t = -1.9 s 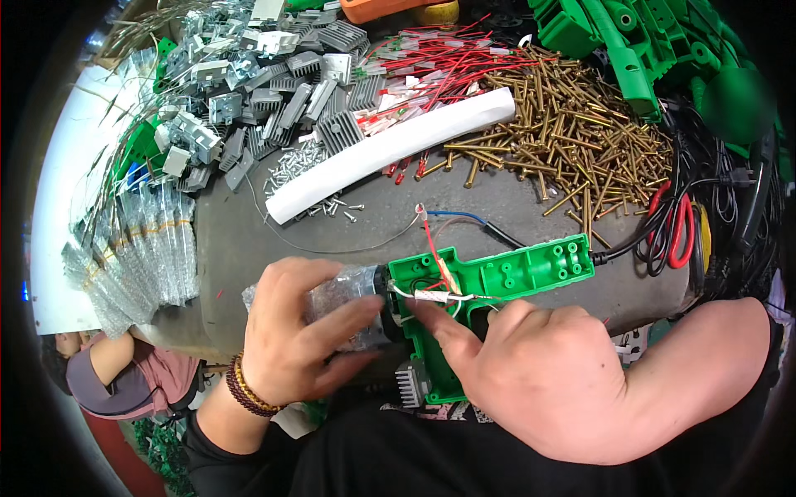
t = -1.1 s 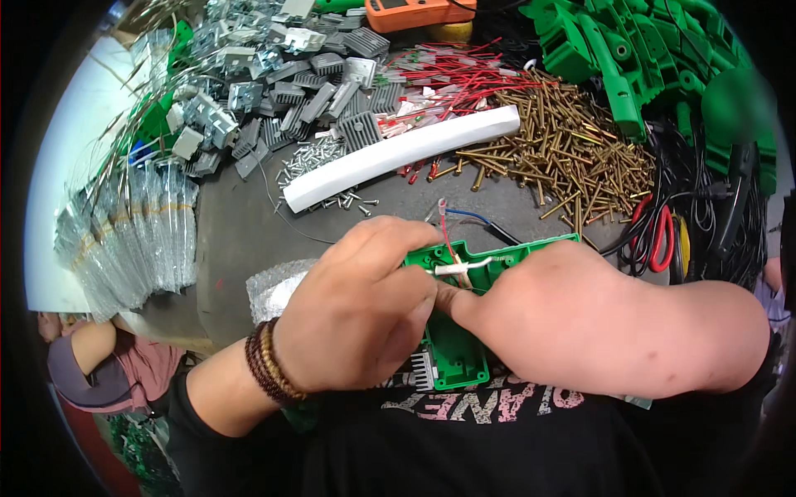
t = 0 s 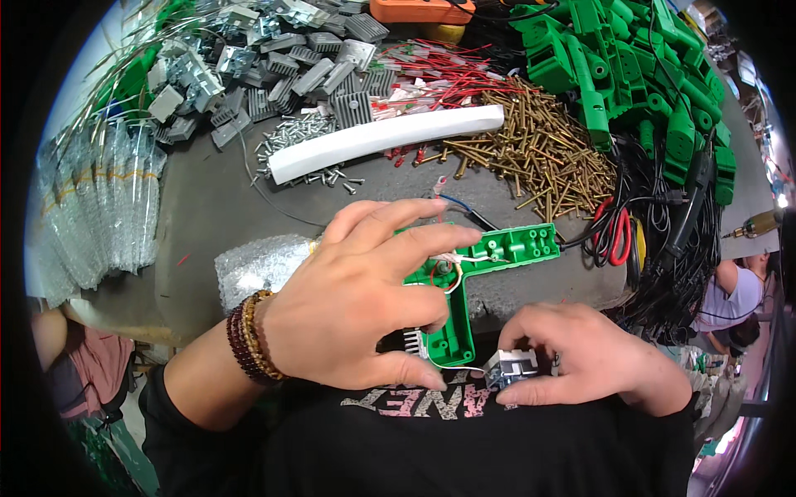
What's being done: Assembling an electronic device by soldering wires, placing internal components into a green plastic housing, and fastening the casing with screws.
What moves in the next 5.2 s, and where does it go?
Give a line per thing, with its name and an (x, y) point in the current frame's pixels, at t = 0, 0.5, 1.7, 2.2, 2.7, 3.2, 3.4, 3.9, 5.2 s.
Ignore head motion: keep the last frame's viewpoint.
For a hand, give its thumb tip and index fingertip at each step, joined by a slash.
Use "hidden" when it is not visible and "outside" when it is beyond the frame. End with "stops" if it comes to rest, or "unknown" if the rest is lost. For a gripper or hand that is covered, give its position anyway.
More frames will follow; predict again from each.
open green tool housing with bubble-wrapped barrel: (458, 263) (456, 268) (424, 252) (465, 261) (441, 258) (440, 262) (440, 261) (441, 258) (435, 254)
metal and white switch module: (512, 369) (517, 294) (405, 339) (444, 332) (440, 331) (440, 336) (443, 334) (441, 338) (450, 319)
white sleeved wire: (445, 257) (445, 261) (415, 251) (420, 261) (426, 273) stops
left hand: (439, 382)/(412, 330) (424, 388)/(417, 331) (383, 373)/(365, 305) (421, 288)/(426, 274) (398, 377)/(406, 339) (410, 386)/(421, 362) (404, 375)/(424, 367) (428, 393)/(432, 356) (403, 317)/(412, 297)
right hand: (501, 403)/(511, 351) (518, 338)/(517, 235) (439, 349)/(435, 331) (456, 356)/(438, 326) (455, 352)/(434, 319) (460, 354)/(433, 316) (457, 352)/(434, 312) (454, 347)/(435, 306) (469, 284)/(459, 272)

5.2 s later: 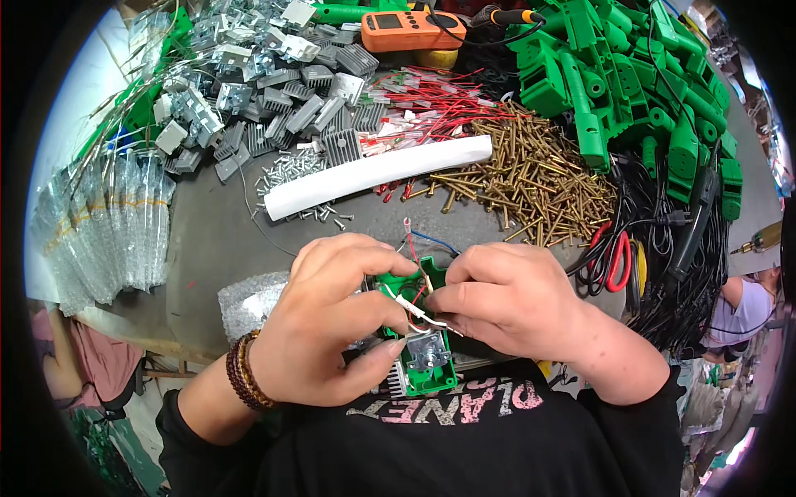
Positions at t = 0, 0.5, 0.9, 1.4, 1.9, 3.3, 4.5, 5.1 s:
black and yellow soldering iron: (504, 17) (504, 17) (504, 17) (504, 17) (588, 20) (583, 250) (546, 269) (546, 271)
thin silver solder wire: (269, 240) (269, 240) (269, 240) (246, 214) (252, 251) (253, 254) (262, 253) (266, 249)
left hand: (385, 347)/(392, 329) (408, 401)/(409, 368) (381, 384)/(359, 319) (390, 253)/(367, 246) (359, 350)/(362, 336) (375, 331)/(380, 314) (390, 327)/(391, 318) (391, 335)/(396, 320)
right hand: (451, 316)/(440, 305) (461, 305)/(468, 299) (462, 316)/(473, 299) (582, 35)/(579, 10) (671, 38)/(652, 14) (664, 197)/(629, 167) (667, 233)/(623, 186) (668, 233)/(624, 185)

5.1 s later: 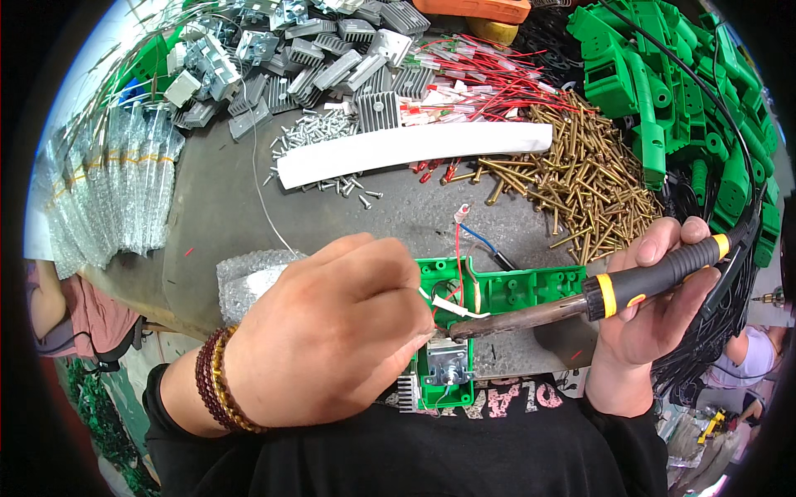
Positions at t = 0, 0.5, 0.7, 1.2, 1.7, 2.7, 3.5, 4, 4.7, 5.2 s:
thin silver solder wire: (270, 226) (262, 217) stops
white sleeved wire: (449, 306) (449, 306) (455, 311) (460, 301) (421, 282) (425, 273) (428, 286) stops
left hand: (409, 343)/(417, 328) (357, 347)/(347, 327) (427, 339)/(452, 305) (443, 301)/(446, 299) (421, 318)/(432, 303) (432, 304)/(449, 293) (422, 308)/(446, 306) (424, 309)/(442, 305) (423, 306)/(441, 303) (431, 310)/(447, 304)
right hand: (721, 279)/(689, 215) (721, 285)/(686, 220) (722, 285)/(686, 223) (720, 285)/(684, 223) (720, 282)/(686, 223) (713, 264)/(674, 222) (715, 278)/(676, 221) (718, 277)/(679, 222) (715, 266)/(682, 223) (715, 271)/(682, 228)

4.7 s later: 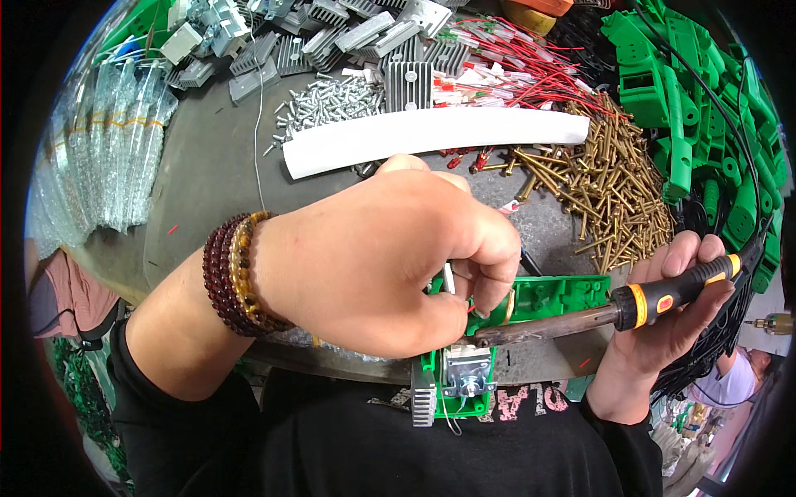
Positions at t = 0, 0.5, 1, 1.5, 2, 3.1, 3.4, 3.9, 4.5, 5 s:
black and yellow soldering iron: (628, 308) (632, 312) (633, 313) (632, 315) (670, 305) (661, 295) (667, 300) (634, 312) stops
white sleeved wire: (449, 280) (449, 281) (450, 281) (448, 295) (448, 296) (447, 294) (449, 297) (448, 299) (454, 312) hidden
left hand: (446, 310)/(466, 307) (455, 315)/(473, 310) (454, 316)/(476, 310) (444, 320)/(471, 317) (443, 323)/(467, 319) (438, 324)/(466, 320) (438, 324)/(467, 320) (440, 325)/(470, 321) (440, 325)/(486, 326) (428, 329)/(481, 327)
right hand: (733, 293)/(706, 246) (733, 298)/(705, 251) (734, 302)/(705, 253) (736, 305)/(705, 254) (746, 289)/(719, 249) (740, 268)/(709, 249) (743, 278)/(715, 252) (715, 296)/(687, 281) stops

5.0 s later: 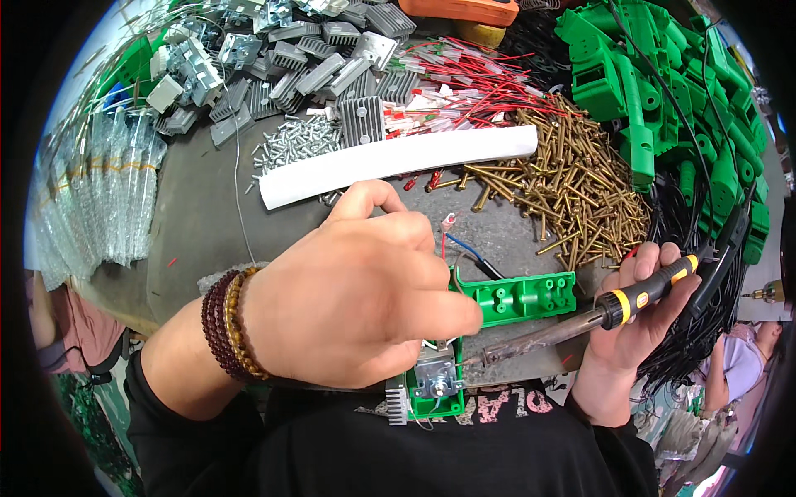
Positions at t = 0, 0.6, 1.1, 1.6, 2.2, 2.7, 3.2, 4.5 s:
black and yellow soldering iron: (612, 309) (606, 303) (595, 299) stops
thin silver solder wire: (241, 224) (241, 224) (241, 224) (218, 215) (256, 198) (264, 202) (256, 153) (244, 230)
left hand: (400, 336)/(448, 331) (406, 326)/(452, 313) (368, 324)/(401, 306) (289, 365)/(298, 333) (387, 339)/(391, 329) (394, 346)/(401, 333) (355, 343)/(348, 314) (439, 329)/(442, 320)
right hand: (697, 280)/(664, 268) (697, 279)/(662, 267) (684, 271)/(651, 256) (687, 272)/(649, 248) (682, 270)/(646, 246) (682, 273)/(647, 247) (683, 272)/(646, 246) (686, 284)/(657, 255)

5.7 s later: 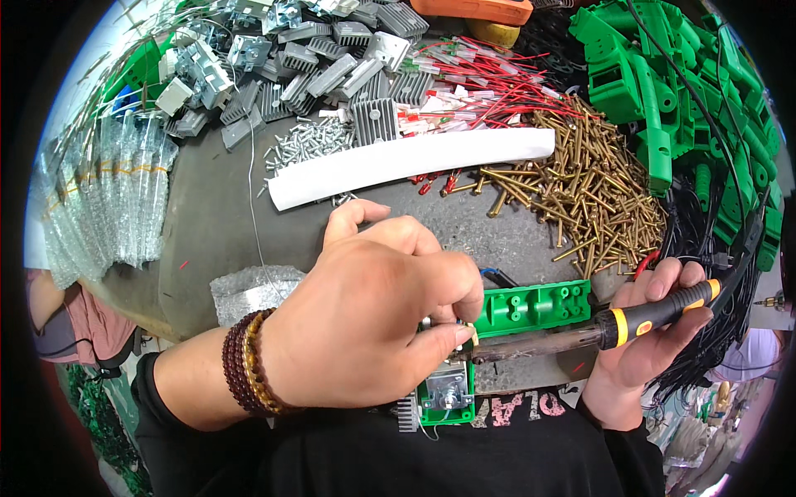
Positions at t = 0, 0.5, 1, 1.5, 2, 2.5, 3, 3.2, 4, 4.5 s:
black and yellow soldering iron: (611, 328) (619, 331) (633, 20) outside hidden hidden hidden hidden hidden hidden
left hand: (449, 340)/(457, 325) (439, 331)/(461, 304) (439, 338)/(455, 316) (439, 336)/(460, 313) (436, 338)/(457, 320) (436, 339)/(460, 320) (435, 340)/(457, 323) (434, 343)/(456, 324) (431, 350)/(452, 333) (429, 348)/(448, 339)
right hand: (711, 320)/(684, 274) (720, 336)/(697, 287) (677, 43)/(681, 26) (660, 233)/(667, 183) (459, 409)/(446, 396) (465, 401)/(441, 398) (465, 402)/(442, 400) (463, 402)/(449, 399) stops

